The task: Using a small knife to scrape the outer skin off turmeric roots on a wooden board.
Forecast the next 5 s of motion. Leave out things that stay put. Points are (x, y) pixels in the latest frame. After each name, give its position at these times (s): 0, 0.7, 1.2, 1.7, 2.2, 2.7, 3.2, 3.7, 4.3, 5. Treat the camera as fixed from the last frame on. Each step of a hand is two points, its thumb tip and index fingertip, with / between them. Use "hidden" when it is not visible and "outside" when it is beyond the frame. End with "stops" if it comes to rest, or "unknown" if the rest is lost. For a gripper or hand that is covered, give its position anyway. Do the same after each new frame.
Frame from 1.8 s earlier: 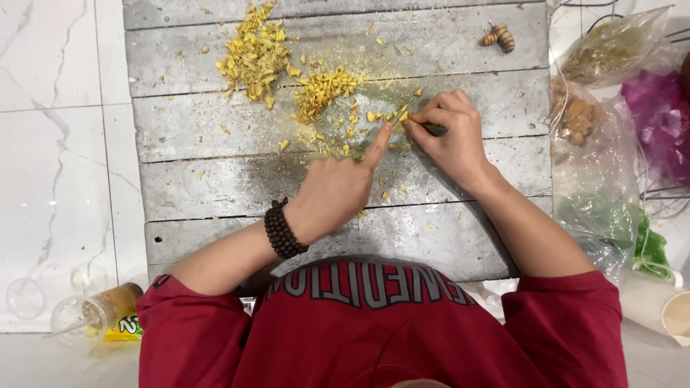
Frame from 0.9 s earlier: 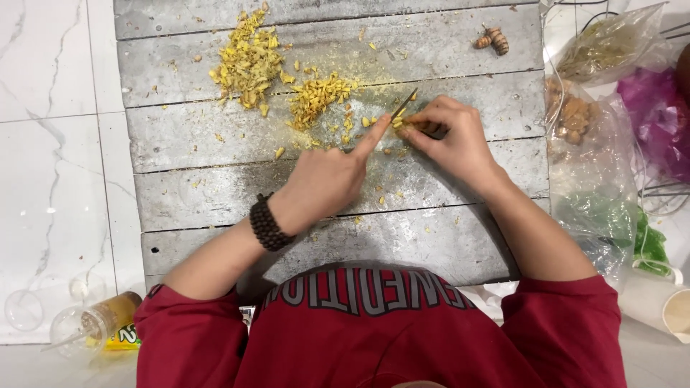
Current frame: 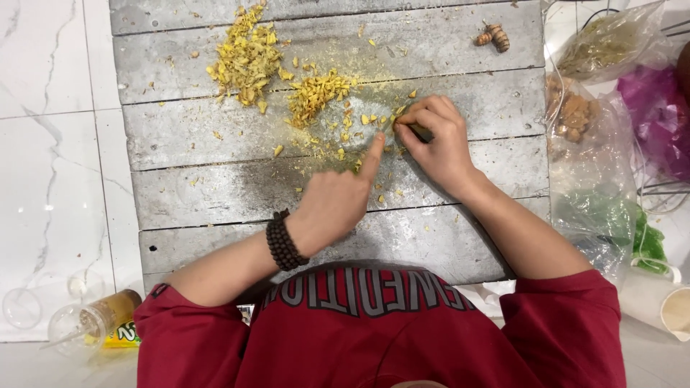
small turmeric root piece: (399, 124) (400, 132) (409, 127) (404, 127) (413, 128) (413, 126) (412, 127) (412, 131) stops
right hand: (399, 126)/(400, 123) (401, 130)/(401, 131) (408, 132)/(407, 134) (407, 125)/(405, 98) (400, 131)/(400, 126) (405, 130)/(403, 127) (403, 131)/(402, 127) (406, 133)/(404, 130) stops

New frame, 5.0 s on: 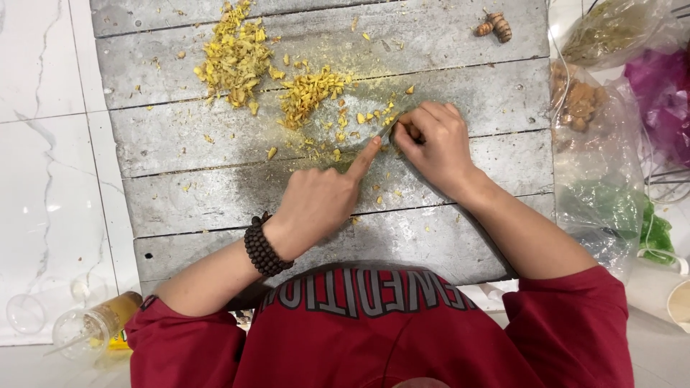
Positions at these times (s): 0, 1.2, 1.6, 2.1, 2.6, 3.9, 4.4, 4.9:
small knife with yellow handle: (385, 131) (392, 120) (393, 121) (391, 124) (388, 128) (394, 118) (392, 117) (397, 114)
left hand: (342, 179)/(371, 142) (345, 174)/(382, 131) (343, 172)/(388, 131) (343, 169)/(385, 128) (343, 169)/(389, 131) (368, 172)/(376, 134) (363, 179)/(374, 145) (366, 180)/(379, 144)
right hand: (401, 124)/(401, 124) (397, 126)/(405, 121) (401, 124)/(404, 124) (403, 125)/(406, 125) (397, 122)/(406, 132) (401, 130)/(403, 136) (396, 126)/(396, 140) (396, 125)/(397, 139)

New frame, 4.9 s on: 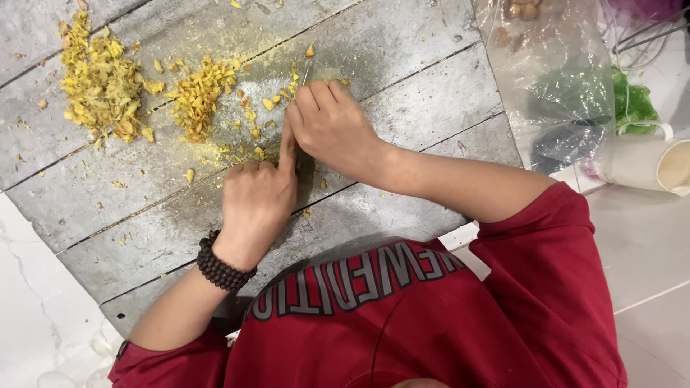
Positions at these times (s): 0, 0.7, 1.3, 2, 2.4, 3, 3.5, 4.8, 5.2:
small knife with yellow handle: (303, 82) (298, 98) (293, 137) (287, 119) (269, 104) (294, 107) (285, 92) (284, 84) (283, 83)
small turmeric root piece: hidden hidden hidden (307, 88) (297, 92) (299, 87) (295, 82) (304, 66) (303, 70)
left hand: (288, 170)/(290, 126) (288, 159)/(286, 107) (442, 231)/(444, 149) (327, 170)/(330, 146) (255, 166)/(251, 110) (255, 184)/(278, 127) (245, 170)/(262, 120) (253, 162)/(265, 110) (252, 159)/(264, 109)
right hand: (300, 99)/(310, 112) (305, 99)/(312, 101) (311, 90)/(314, 94) (325, 112)/(315, 98) (325, 128)/(310, 100) (318, 123)/(302, 91) (315, 114)/(302, 93) (303, 74)/(302, 72) (301, 80)/(300, 78)

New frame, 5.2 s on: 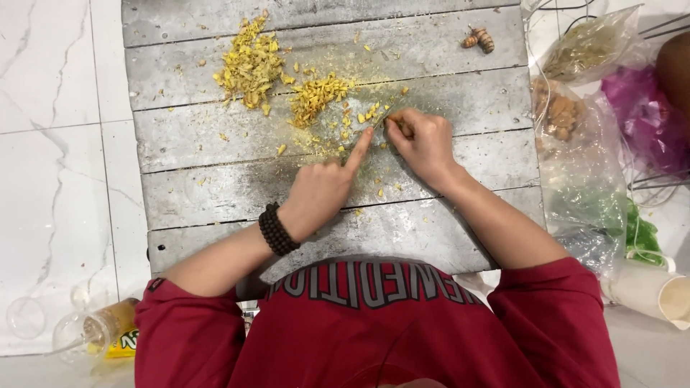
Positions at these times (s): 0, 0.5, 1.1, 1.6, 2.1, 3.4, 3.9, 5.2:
small knife with yellow handle: (376, 123) (378, 122) (370, 130) (376, 124) (377, 118) (387, 116) stops
small turmeric root piece: (395, 119) (397, 117) (364, 111) (393, 109) (401, 111) (399, 116) (403, 116) (397, 120)
left hand: (339, 165)/(369, 130) (337, 169)/(372, 131) (337, 169)/(370, 136) (346, 164)/(367, 131) (341, 166)/(373, 126) (352, 157)/(384, 120) (350, 159)/(389, 127) (353, 163)/(387, 128)
right hand: (390, 125)/(391, 123) (395, 125)/(392, 121) (368, 117)/(364, 110) (393, 116)/(392, 106) (400, 117)/(402, 108) (401, 121)/(402, 119) (399, 120)/(402, 119) (399, 137)/(406, 126)

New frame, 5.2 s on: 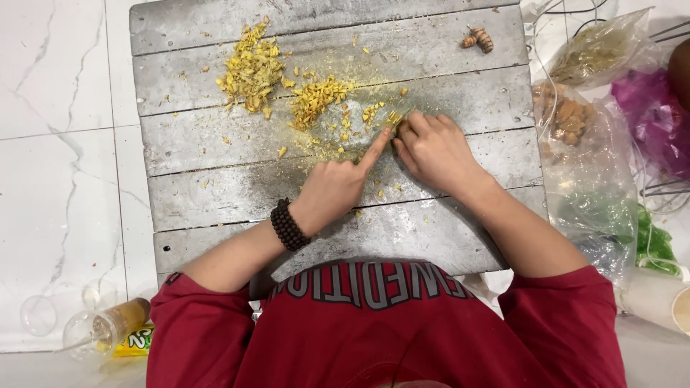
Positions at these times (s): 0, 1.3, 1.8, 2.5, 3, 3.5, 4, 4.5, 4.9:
small knife with yellow handle: (391, 125) (385, 134) (386, 132) (385, 138) (380, 122) (383, 117) (381, 115) (376, 107) (361, 109)
small turmeric root piece: (398, 125) hidden hidden hidden (398, 113) (397, 117) (397, 114) (387, 113) (397, 115)
left hand: (353, 166)/(387, 132) (359, 169)/(381, 136) (358, 169)/(378, 135) (358, 173)/(379, 140) (350, 162)/(371, 129) (343, 162)/(375, 121) (343, 158)/(373, 120) (342, 152)/(364, 115) (332, 145)/(350, 107)
right hand: (400, 142)/(407, 132) (372, 119)/(368, 117) (367, 115)/(368, 111) (369, 125)/(366, 119) (398, 117)/(399, 108) (397, 124)/(398, 117) (397, 123)/(397, 113) (389, 123)/(383, 106) (399, 112)/(395, 108)

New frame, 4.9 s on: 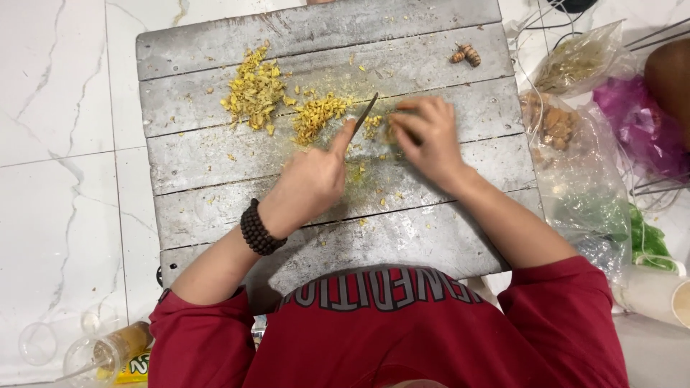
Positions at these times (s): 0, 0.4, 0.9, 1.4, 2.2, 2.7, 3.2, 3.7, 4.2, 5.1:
small knife with yellow handle: (358, 121) (372, 137) (384, 135) (382, 138) (386, 138) (386, 134) (390, 136) (390, 134) (392, 130) (371, 159)
small turmeric root piece: (391, 127) (396, 129) (397, 131) (395, 131) (394, 134) (396, 134) (397, 135) (399, 136) (411, 122) (402, 116)
left hand: (331, 155)/(347, 120) (343, 172)/(363, 140) (351, 179)/(377, 140) (358, 179)/(381, 144) (358, 175)/(381, 143) (360, 177)/(380, 139) (363, 175)/(387, 143) (365, 174)/(386, 138) (361, 173)/(381, 134) (355, 181)/(366, 173)
right hand: (393, 124)/(389, 120) (395, 128)/(397, 124) (397, 135)/(401, 131) (397, 134)/(400, 132) (397, 136)/(399, 133) (398, 137)/(401, 134) (399, 138)/(402, 133) (400, 139)/(403, 134) (413, 128)/(413, 120) (404, 119)/(403, 113)

